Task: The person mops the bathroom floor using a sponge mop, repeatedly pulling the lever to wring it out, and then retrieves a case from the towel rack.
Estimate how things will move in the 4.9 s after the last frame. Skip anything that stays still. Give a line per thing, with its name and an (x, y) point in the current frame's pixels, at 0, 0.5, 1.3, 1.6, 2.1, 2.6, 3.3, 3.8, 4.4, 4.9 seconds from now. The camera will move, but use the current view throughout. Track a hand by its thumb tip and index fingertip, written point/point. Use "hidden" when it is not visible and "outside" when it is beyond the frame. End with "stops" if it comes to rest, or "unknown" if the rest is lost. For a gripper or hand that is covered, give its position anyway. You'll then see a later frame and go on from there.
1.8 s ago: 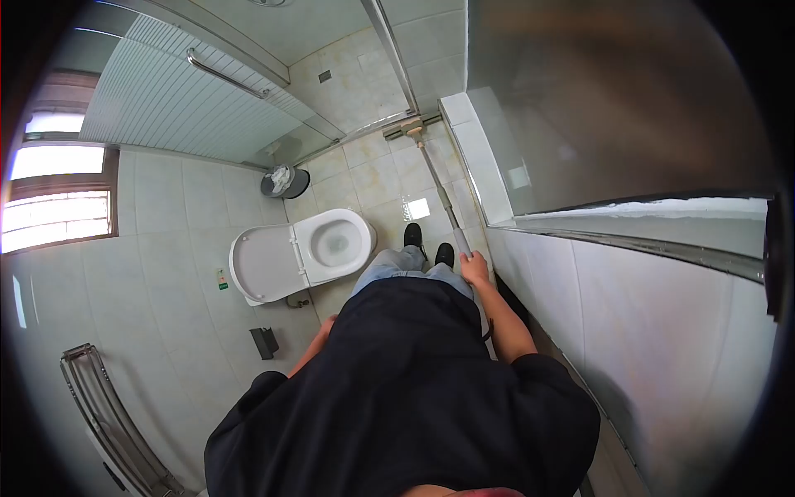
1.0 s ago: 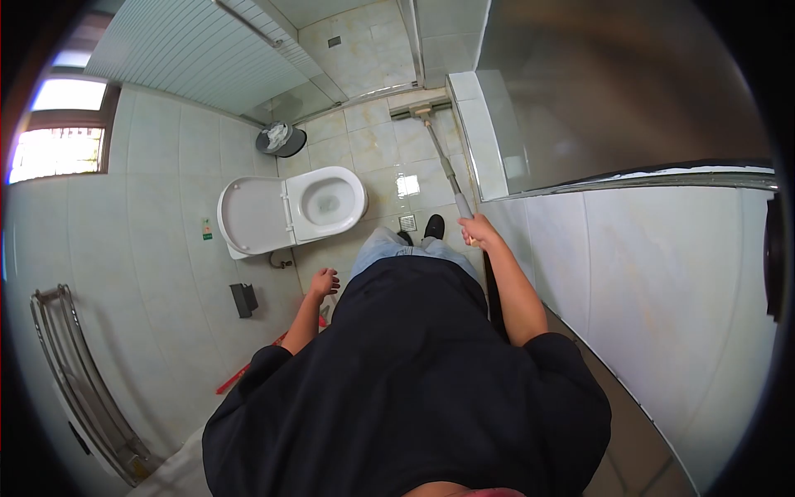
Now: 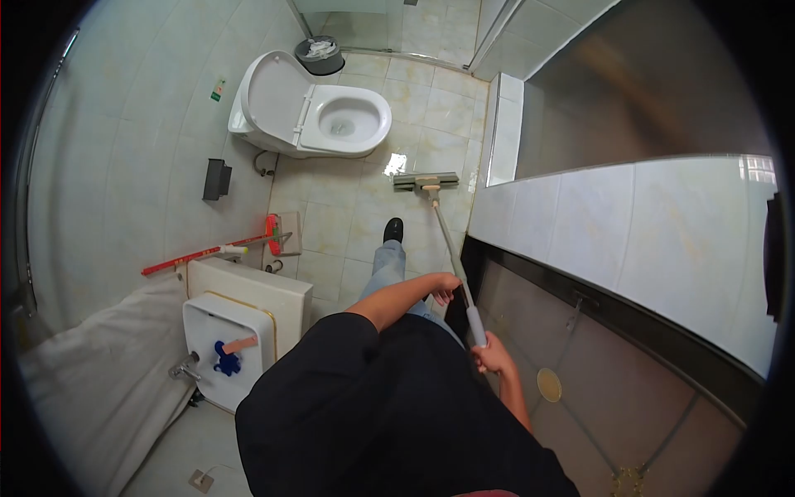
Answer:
sponge mop with metal pole: (447, 239) (444, 288) (431, 170) (425, 136) (417, 102) (413, 97) (436, 105) (457, 104) (459, 135) (448, 240)
left hand: (461, 283)/(454, 291) (455, 330)/(456, 334) (439, 212)/(435, 213) (430, 165)/(427, 167) (415, 137)/(409, 136) (402, 134)/(396, 129) (440, 142)/(429, 137) (462, 141)/(450, 137) (465, 175)/(453, 171) (447, 234)/(439, 231)
right hand: (473, 349)/(476, 339) (459, 408)/(469, 399) (441, 271)/(448, 272) (422, 223)/(424, 229) (399, 176)/(401, 182) (388, 163)/(389, 169) (433, 174)/(433, 180) (457, 171)/(454, 178) (452, 224)/(455, 229) (447, 354)/(455, 352)

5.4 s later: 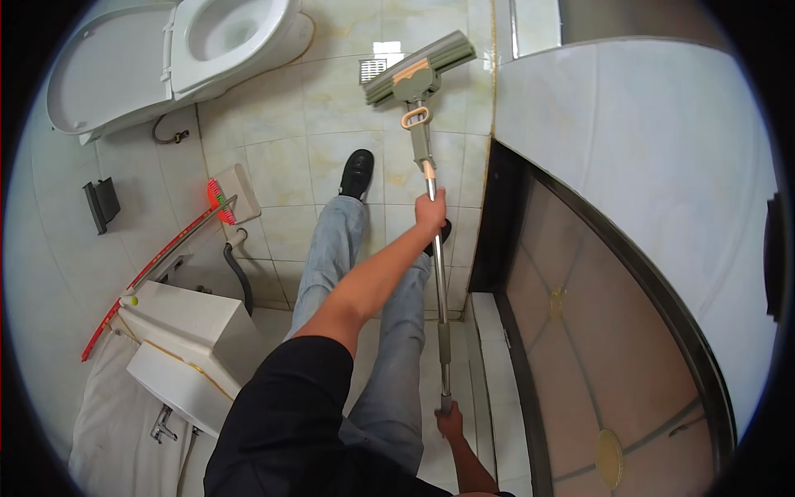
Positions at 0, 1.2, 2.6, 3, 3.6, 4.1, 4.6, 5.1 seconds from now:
sponge mop with metal pole: (436, 231) (397, 190) (405, 198) (406, 199) (411, 198) stops
left hand: (443, 187)/(441, 203) (361, 99)/(362, 102) (356, 117)/(359, 125) (353, 124)/(359, 132) (353, 127)/(359, 133) (355, 127)/(359, 133) (342, 140)/(347, 144) (339, 143)/(344, 146)
right hand: (436, 407)/(447, 402) (427, 322)/(428, 324) (431, 306)/(431, 313) (432, 305)/(429, 315) (434, 302)/(431, 310) (436, 298)/(433, 307) (438, 307)/(438, 308) (440, 305)/(440, 307)

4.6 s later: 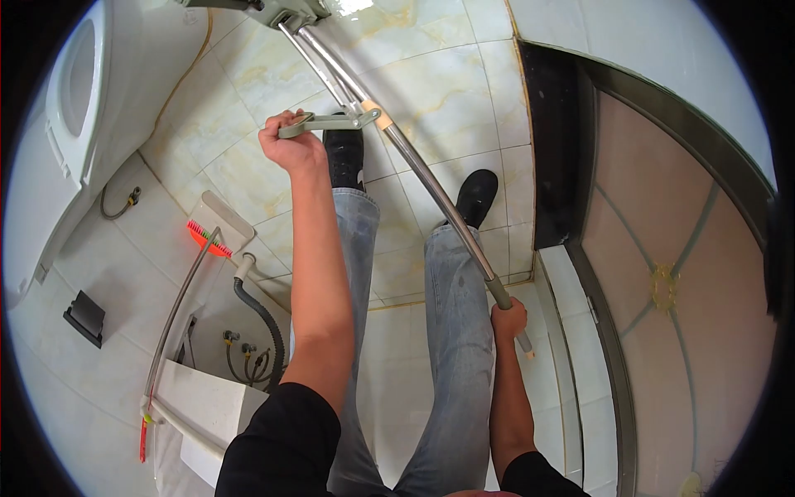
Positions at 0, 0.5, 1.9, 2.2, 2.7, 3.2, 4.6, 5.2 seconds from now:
sponge mop with metal pole: (419, 168) (419, 162) (414, 150) (416, 150) (416, 152) (414, 151) (417, 148) (410, 149)
left hand: (273, 125)/(282, 127) (270, 131)/(280, 132) (268, 146)/(279, 151) (270, 147)/(282, 152) (273, 154)/(285, 159) (275, 160)/(286, 164) (300, 184)/(314, 185) (309, 189)/(326, 190)
right hand: (504, 303)/(505, 305) (506, 303)/(508, 305) (502, 307)/(508, 315) (501, 308)/(507, 315) (500, 309)/(504, 314) (499, 308)/(506, 314) (501, 309)/(509, 317) (509, 320)/(513, 325)

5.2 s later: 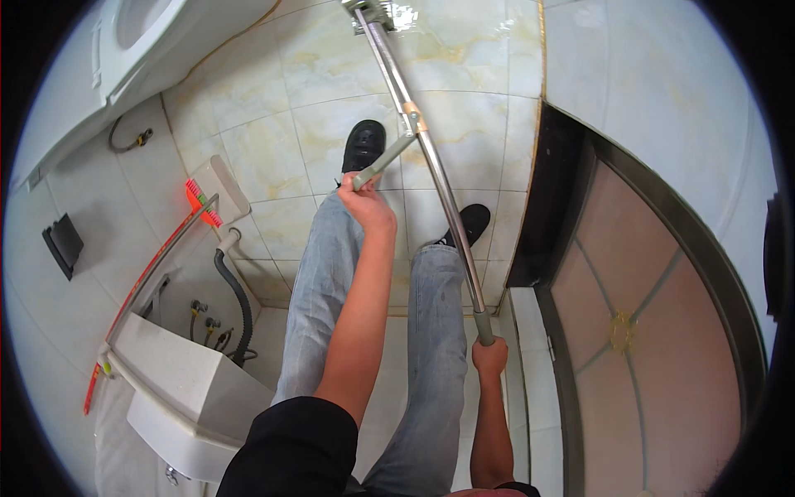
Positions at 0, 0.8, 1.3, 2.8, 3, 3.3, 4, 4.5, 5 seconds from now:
sponge mop with metal pole: (436, 170) (415, 156) (400, 120) (393, 113) (382, 112) (432, 140) (483, 282) (515, 22) (548, 98)
left hand: (343, 179)/(358, 185) (302, 145)/(324, 143) (272, 75)/(295, 78) (343, 12)/(349, 14) outside/(361, 2) outside/(413, 8) (503, 268)/(498, 282) (519, 32)/(496, 50) (561, 159)/(543, 208)
right hand: (482, 338)/(484, 344) (459, 379)/(467, 386) (449, 401)/(460, 419) (429, 408)/(436, 428) (422, 423)/(430, 441) (433, 457)/(449, 470) (453, 481)/(456, 489) (483, 324)/(487, 344) (490, 442)/(503, 428)

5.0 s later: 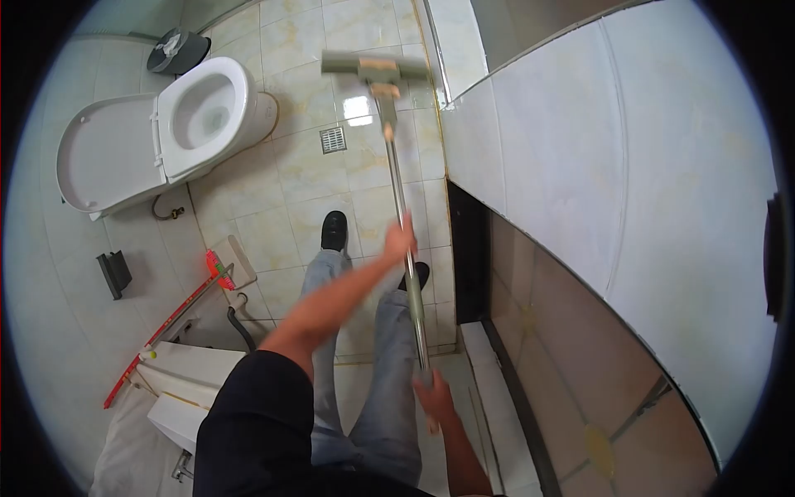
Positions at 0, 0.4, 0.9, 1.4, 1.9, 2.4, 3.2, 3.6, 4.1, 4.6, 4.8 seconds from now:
sponge mop with metal pole: (397, 189) (420, 290) (357, 78) (344, 121) (419, 311) (331, 149) (223, 53) outside outside hidden hidden
left hand: (410, 214)/(414, 240) (429, 320)/(435, 340) (371, 94)/(377, 103) (355, 257)/(353, 257) (454, 355)/(464, 368) (373, 192)/(378, 214) (275, 79)/(279, 89) (280, 15)/(284, 18) outside outside outside
right hand: (414, 381)/(426, 376) (437, 455)/(447, 470) (371, 217)/(378, 245) (378, 289)/(388, 284) (494, 476)/(499, 468) (428, 372)/(436, 377) (230, 200)/(255, 199) outside unknown

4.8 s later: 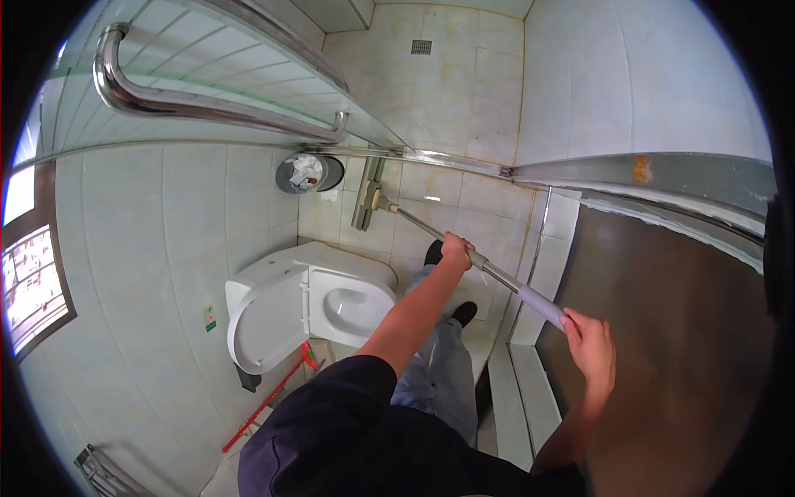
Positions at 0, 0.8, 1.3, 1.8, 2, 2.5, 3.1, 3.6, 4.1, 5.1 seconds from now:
sponge mop with metal pole: (430, 229) (436, 286) (359, 262) (323, 284) (277, 299) (239, 309) (205, 286) (185, 281) (186, 304) (192, 262)
left hand: (445, 231)/(457, 237) (456, 282)/(467, 290) (377, 262)/(384, 271) (339, 282)/(346, 291) (305, 273)/(310, 277) (265, 251)/(269, 248) (225, 246)/(226, 238) (201, 243)/(201, 240) (202, 266)/(201, 262) (213, 225)/(216, 214)
right hand: (568, 319)/(571, 312) (553, 398)/(558, 386) (454, 375)/(460, 364) (379, 424)/(384, 400) (275, 430)/(268, 394) (176, 361)/(180, 357) (124, 307)/(128, 301) (119, 297)/(120, 293) (126, 318)/(126, 315) (116, 249)/(119, 245)

